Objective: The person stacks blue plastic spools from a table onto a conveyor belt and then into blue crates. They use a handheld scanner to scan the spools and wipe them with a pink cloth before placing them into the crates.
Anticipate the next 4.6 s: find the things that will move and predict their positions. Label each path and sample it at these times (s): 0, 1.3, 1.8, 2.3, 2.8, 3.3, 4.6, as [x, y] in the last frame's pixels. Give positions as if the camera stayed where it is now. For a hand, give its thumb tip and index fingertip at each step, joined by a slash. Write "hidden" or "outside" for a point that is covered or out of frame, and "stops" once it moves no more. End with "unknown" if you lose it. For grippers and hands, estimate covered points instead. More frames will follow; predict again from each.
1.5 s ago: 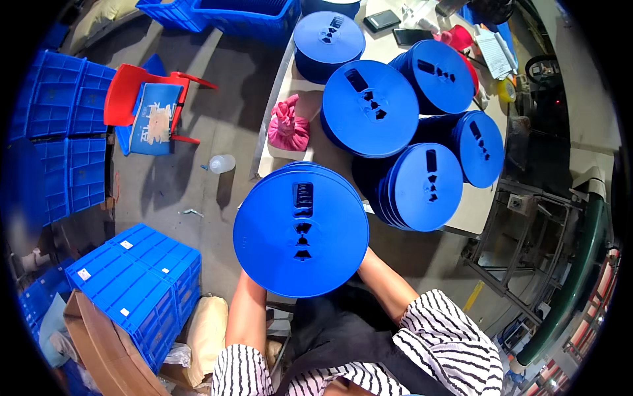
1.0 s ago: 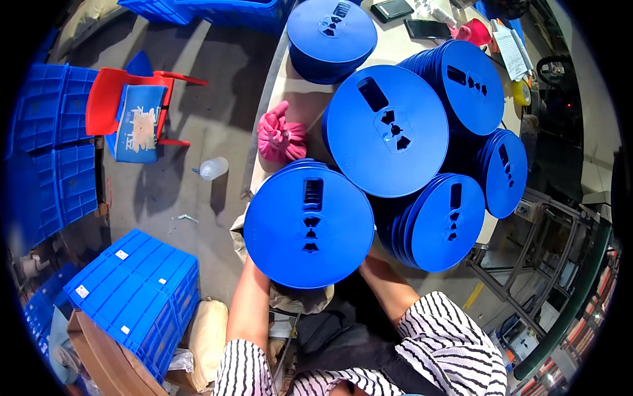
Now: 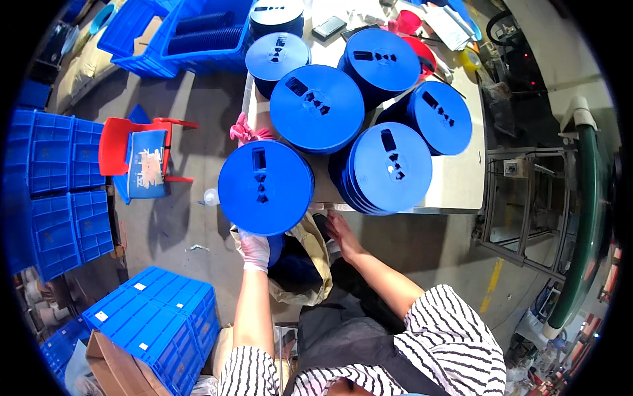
stack of blue spools: hidden hidden [602, 273] [602, 273] [602, 273] [599, 250] [604, 258]
right hand: [335, 217]/[329, 211] [404, 335]/[403, 327] [433, 355]/[431, 353] [475, 331]/[471, 327] [545, 301]/[544, 297] [605, 250]/[600, 239] [612, 219]/[607, 209]

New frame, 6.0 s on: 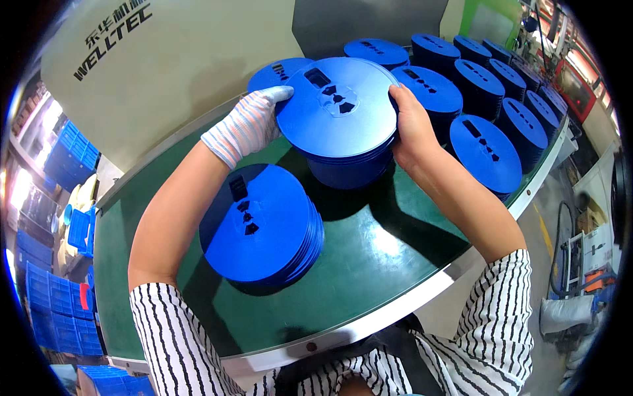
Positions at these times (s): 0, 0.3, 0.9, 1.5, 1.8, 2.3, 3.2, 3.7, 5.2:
stack of blue spools: [260, 226] [260, 226] [260, 226] [260, 226] [260, 226] [260, 226] [260, 226] [260, 226] [178, 389]
stack of blue spools: [338, 117] [346, 150] [359, 119] [271, 66] [272, 65] [275, 63] [189, 136] [223, 167] [85, 352]
stack of blue spools: [275, 77] [275, 77] [275, 77] [275, 77] [275, 77] [287, 104] [203, 242] [230, 250] outside
left hand: [292, 86]/[302, 88] [304, 123]/[313, 133] [309, 85]/[318, 88] [225, 51]/[247, 60] [225, 82]/[244, 89] [236, 66]/[265, 77] [117, 152]/[180, 144] [161, 205]/[186, 181] unknown
right hand: [394, 86]/[382, 84] [398, 123]/[386, 124] [423, 94]/[411, 87] [310, 26]/[299, 41] [308, 30]/[290, 42] [327, 45]/[302, 63] [281, 66]/[244, 104] [323, 118]/[294, 131] [99, 314]/[120, 326]

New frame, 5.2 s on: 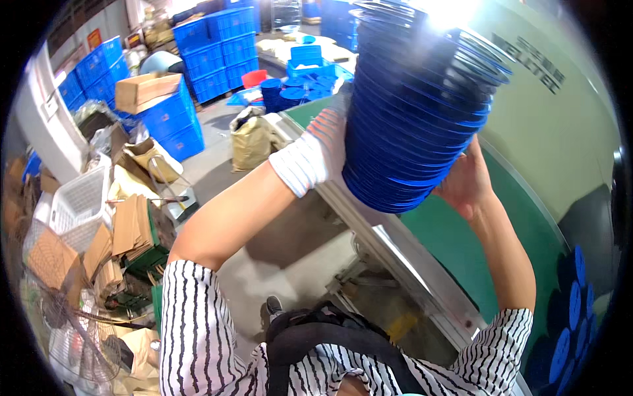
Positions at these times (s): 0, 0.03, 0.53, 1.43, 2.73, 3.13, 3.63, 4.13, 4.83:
stack of blue spools: [394, 182] [372, 175] [186, 166] hidden hidden hidden hidden hidden hidden
stack of blue spools: [417, 94] [396, 85] [171, 104] [241, 75] [308, 140] [308, 136] [311, 122] stops
stack of blue spools: [407, 139] [385, 131] [182, 140] hidden hidden hidden hidden hidden hidden
left hand: [349, 74]/[378, 88] [324, 68]/[358, 80] [140, 125]/[159, 122] [215, 98]/[226, 98] [297, 142]/[302, 152] [296, 142]/[301, 151] [278, 145]/[281, 150] [236, 162]/[236, 171] [226, 160]/[227, 168]
right hand: [468, 121]/[421, 127] [451, 110]/[402, 120] [212, 98]/[194, 117] [271, 76]/[263, 85] [326, 159]/[321, 163] [327, 153]/[323, 157] [318, 135]/[317, 139] [324, 138]/[323, 141] [325, 137]/[325, 139]

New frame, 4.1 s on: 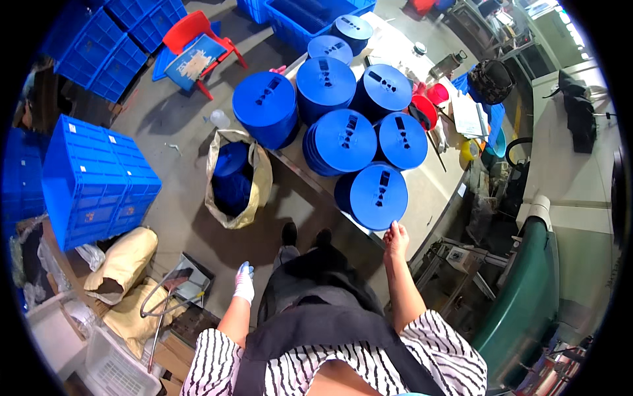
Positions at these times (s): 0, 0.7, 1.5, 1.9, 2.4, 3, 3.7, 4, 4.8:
left hand: [246, 261]/[248, 260] [236, 275]/[238, 273] [225, 296]/[226, 292] [208, 320]/[210, 319] [187, 280]/[188, 280] [125, 193]/[132, 193] [89, 149]/[95, 146] [80, 159]/[87, 160] [83, 156]/[89, 154]
right hand: [394, 220]/[392, 224] [391, 207]/[392, 211] [278, 199]/[283, 204] [223, 205]/[226, 206] [183, 195]/[188, 191] [180, 150]/[183, 149] [158, 100]/[162, 100] [137, 114]/[141, 113] [156, 106]/[161, 103]

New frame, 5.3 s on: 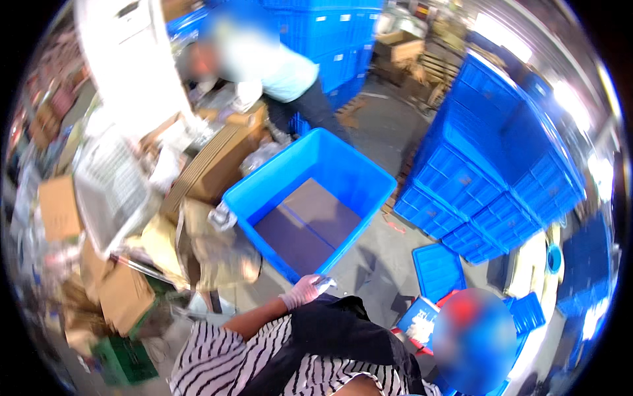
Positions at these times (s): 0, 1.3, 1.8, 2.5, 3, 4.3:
left hand: [328, 284]/[333, 284] [418, 324]/[410, 327] [432, 367]/[426, 367] outside [425, 387]/[422, 389] outside
right hand: [383, 333]/[385, 332] [336, 391]/[334, 391] [332, 390]/[330, 388] outside/[368, 394] [392, 362]/[389, 358] [406, 337]/[405, 335]

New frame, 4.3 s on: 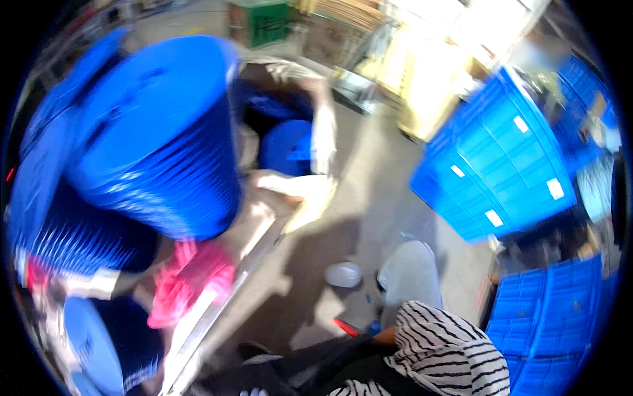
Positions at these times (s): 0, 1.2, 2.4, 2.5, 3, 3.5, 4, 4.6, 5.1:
short stack of blue spools: [111, 342] [111, 342] [111, 342] [103, 331] [107, 356] stops
pink cloth bundle: [190, 282] [188, 257] [182, 270] stops
black handheld device: [78, 327] [78, 327] [78, 327] [78, 327] [78, 327] [67, 319] [57, 310] outside outside
left hand: outside/[260, 390] outside [120, 390]/[111, 375] [107, 381]/[103, 364] [159, 375]/[136, 375] [164, 371]/[135, 374] [158, 371]/[130, 379] outside outside
right hand: [353, 343]/[355, 342] [202, 270]/[203, 233] [147, 336]/[127, 304] [120, 304]/[118, 273] unknown

